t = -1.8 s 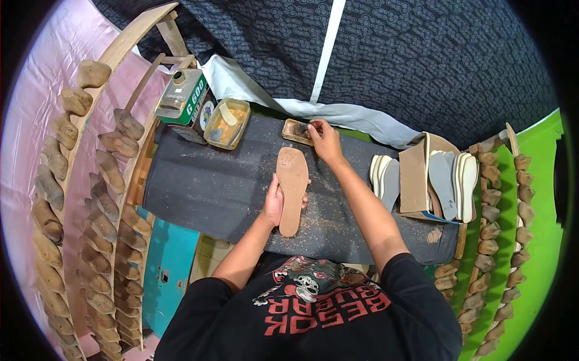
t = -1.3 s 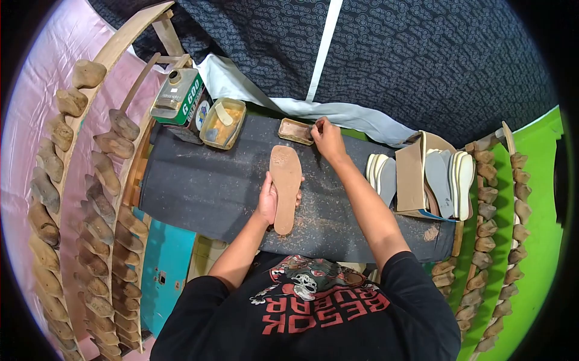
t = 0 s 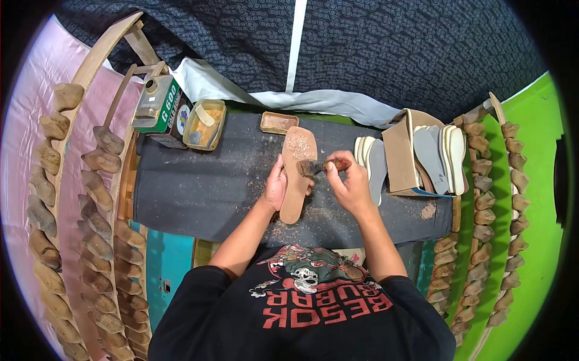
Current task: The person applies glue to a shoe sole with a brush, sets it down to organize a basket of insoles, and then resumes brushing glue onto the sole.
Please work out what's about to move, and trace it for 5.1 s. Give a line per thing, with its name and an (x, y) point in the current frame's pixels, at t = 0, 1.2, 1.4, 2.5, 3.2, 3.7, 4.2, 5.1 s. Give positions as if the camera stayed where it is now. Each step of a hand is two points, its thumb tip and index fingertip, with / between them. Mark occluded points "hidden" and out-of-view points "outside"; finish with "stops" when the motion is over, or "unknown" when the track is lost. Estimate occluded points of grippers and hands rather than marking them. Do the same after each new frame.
tan shoe sole: (298, 173) (307, 179) (300, 175) (292, 185) (268, 190) (281, 183) (284, 179) (302, 172)
glue brush with orange handle: (323, 167) (336, 145) (319, 176) (312, 129) (284, 117) (302, 113) (316, 113) (344, 152)
left hand: (278, 156)/(309, 158) (290, 160)/(321, 163) (282, 156)/(313, 159) (272, 166)/(304, 169) (248, 175)/(278, 170) (262, 164)/(292, 162) (263, 158)/(295, 157) (283, 152)/(317, 157)
right hand: (333, 163)/(334, 158) (343, 145)/(346, 141) (324, 169)/(325, 166) (323, 118)/(324, 119) (282, 111)/(287, 111) (296, 114)/(303, 112) (323, 110)/(325, 109) (356, 150)/(358, 149)

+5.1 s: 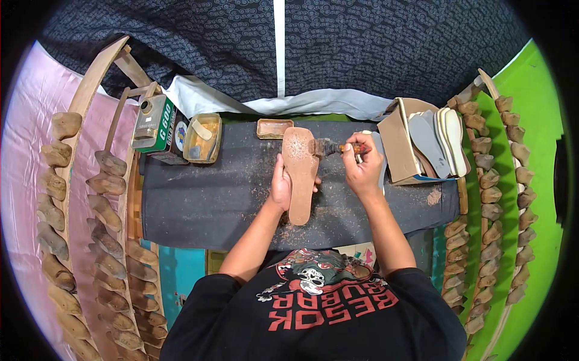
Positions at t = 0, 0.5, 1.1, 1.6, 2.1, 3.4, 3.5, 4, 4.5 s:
tan shoe sole: (301, 173) (303, 173) (298, 169) (307, 172) (307, 174) (285, 181) (283, 184) (274, 189) (282, 185)
glue brush with orange handle: (338, 148) (342, 149) (338, 162) (334, 158) (325, 163) (300, 134) (300, 115) (279, 126) (293, 118)
left hand: (280, 155)/(314, 157) (280, 153)/(312, 153) (275, 150)/(307, 148) (285, 153)/(319, 155) (284, 155)/(318, 159) (265, 167)/(293, 163) (264, 168)/(292, 164) (253, 174)/(283, 170) (260, 169)/(290, 166)
right hand: (349, 144)/(352, 143) (354, 146)/(357, 143) (350, 156)/(351, 154) (347, 153)/(349, 151) (335, 157)/(337, 155) (309, 128)/(311, 127) (308, 112)/(310, 110) (278, 119)/(284, 118) (287, 118)/(294, 115)

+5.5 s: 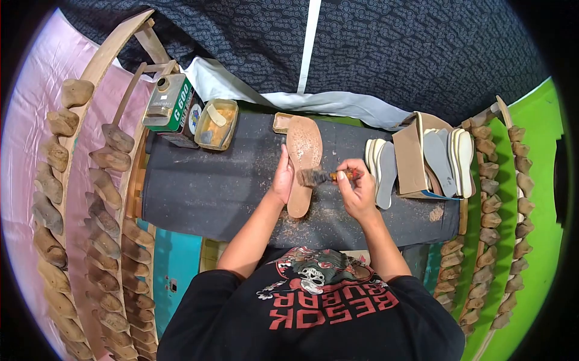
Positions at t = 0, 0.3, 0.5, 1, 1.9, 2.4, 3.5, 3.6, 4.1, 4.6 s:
tan shoe sole: (304, 164) (316, 173) (312, 169) (315, 171) (309, 167) stops
glue brush with orange handle: (328, 177) (338, 148) (331, 177) (332, 171) (345, 164) (347, 155) (338, 159) (341, 162) (346, 161) (345, 159)
left hand: (280, 145)/(309, 144) (297, 152)/(327, 157) (292, 147)/(322, 151) (297, 151)/(327, 156) (287, 146)/(315, 146) (291, 149)/(322, 152) (284, 144)/(317, 145) (284, 142)/(317, 143) (280, 145)/(313, 147) (285, 144)/(316, 143)
right hand: (340, 172)/(341, 169) (351, 146)/(351, 142) (342, 170)/(344, 168) (344, 160)/(345, 159) (357, 157)/(359, 154) (359, 150)/(361, 149) (349, 154)/(352, 153) (352, 156)/(354, 155) (356, 155)/(359, 154) (357, 151)/(359, 149)

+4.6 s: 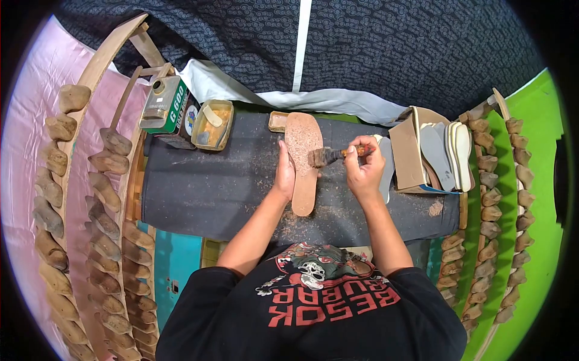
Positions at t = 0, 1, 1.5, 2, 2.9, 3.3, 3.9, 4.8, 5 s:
tan shoe sole: (305, 162) (301, 159) (303, 158) (314, 170) (290, 176) (276, 179) (283, 176) (301, 137) (306, 134)
glue brush with orange handle: (339, 154) (344, 159) (344, 155) (353, 130) (328, 111) (291, 119) (307, 113) (335, 151) (342, 150)
left hand: (279, 141)/(311, 140) (274, 138)/(305, 136) (278, 137)/(309, 136) (294, 147)/(326, 157) (268, 156)/(300, 157) (250, 164)/(283, 161) (256, 158)/(289, 158) (276, 117)/(308, 115) (281, 113)/(314, 113)
right hand: (351, 146)/(353, 144) (351, 154)/(355, 151) (355, 151)/(358, 149) (363, 128)/(366, 126) (334, 109)/(337, 108) (289, 112)/(294, 111) (302, 111)/(309, 110) (349, 144)/(348, 139) (357, 145)/(357, 140)

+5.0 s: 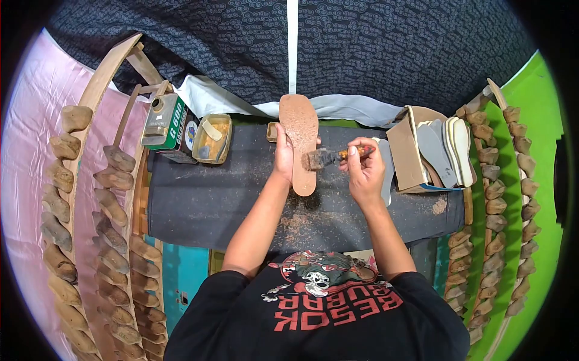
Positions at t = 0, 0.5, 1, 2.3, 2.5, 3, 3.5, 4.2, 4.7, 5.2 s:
tan shoe sole: (301, 143) (309, 144) (308, 144) (311, 149) (307, 146) (306, 147) (300, 152) (307, 151) stops
glue brush with orange handle: (336, 156) (336, 144) (330, 157) (339, 149) (329, 176) (338, 170) (334, 168) (349, 147) (333, 161) (330, 170)
left hand: (276, 124)/(307, 121) (279, 121)/(311, 119) (281, 122)/(313, 121) (287, 129)/(316, 125) (285, 129)/(313, 126) (286, 132)/(312, 129) stops
right hand: (350, 150)/(350, 145) (351, 138)/(351, 135) (342, 151)/(344, 147) (347, 145)/(353, 140) (335, 171)/(340, 166) (348, 162)/(351, 158) (346, 157)/(347, 156) (361, 138)/(363, 138) (344, 151)/(348, 149) (340, 159)/(343, 158)

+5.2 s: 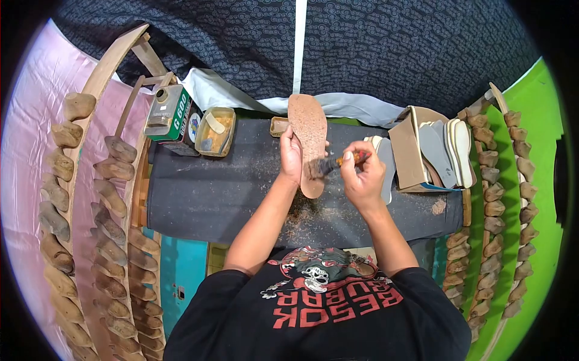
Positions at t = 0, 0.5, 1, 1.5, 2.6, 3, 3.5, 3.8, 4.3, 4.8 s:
tan shoe sole: (310, 144) (313, 141) (314, 141) (314, 140) (302, 142) (275, 162) (264, 166) (275, 162) (290, 146) (306, 137)
glue brush with orange handle: (336, 163) (333, 170) (334, 177) (343, 167) (341, 159) (312, 122) (297, 125) (311, 121) (337, 128) (346, 162)
left hand: (287, 127)/(314, 122) (292, 124)/(320, 121) (291, 123)/(320, 121) (293, 120)/(320, 119) (281, 124)/(306, 120) (251, 149)/(275, 142) (240, 156)/(264, 148) (252, 150)/(277, 143) (265, 131)/(293, 125) (283, 120)/(313, 120)
right hand: (346, 153)/(348, 152) (342, 162)/(346, 157) (341, 169)/(345, 163) (355, 160)/(359, 156) (352, 150)/(355, 149) (315, 118)/(318, 118) (297, 117)/(302, 118) (305, 120)/(310, 118) (351, 121)/(351, 119) (359, 156)/(360, 152)

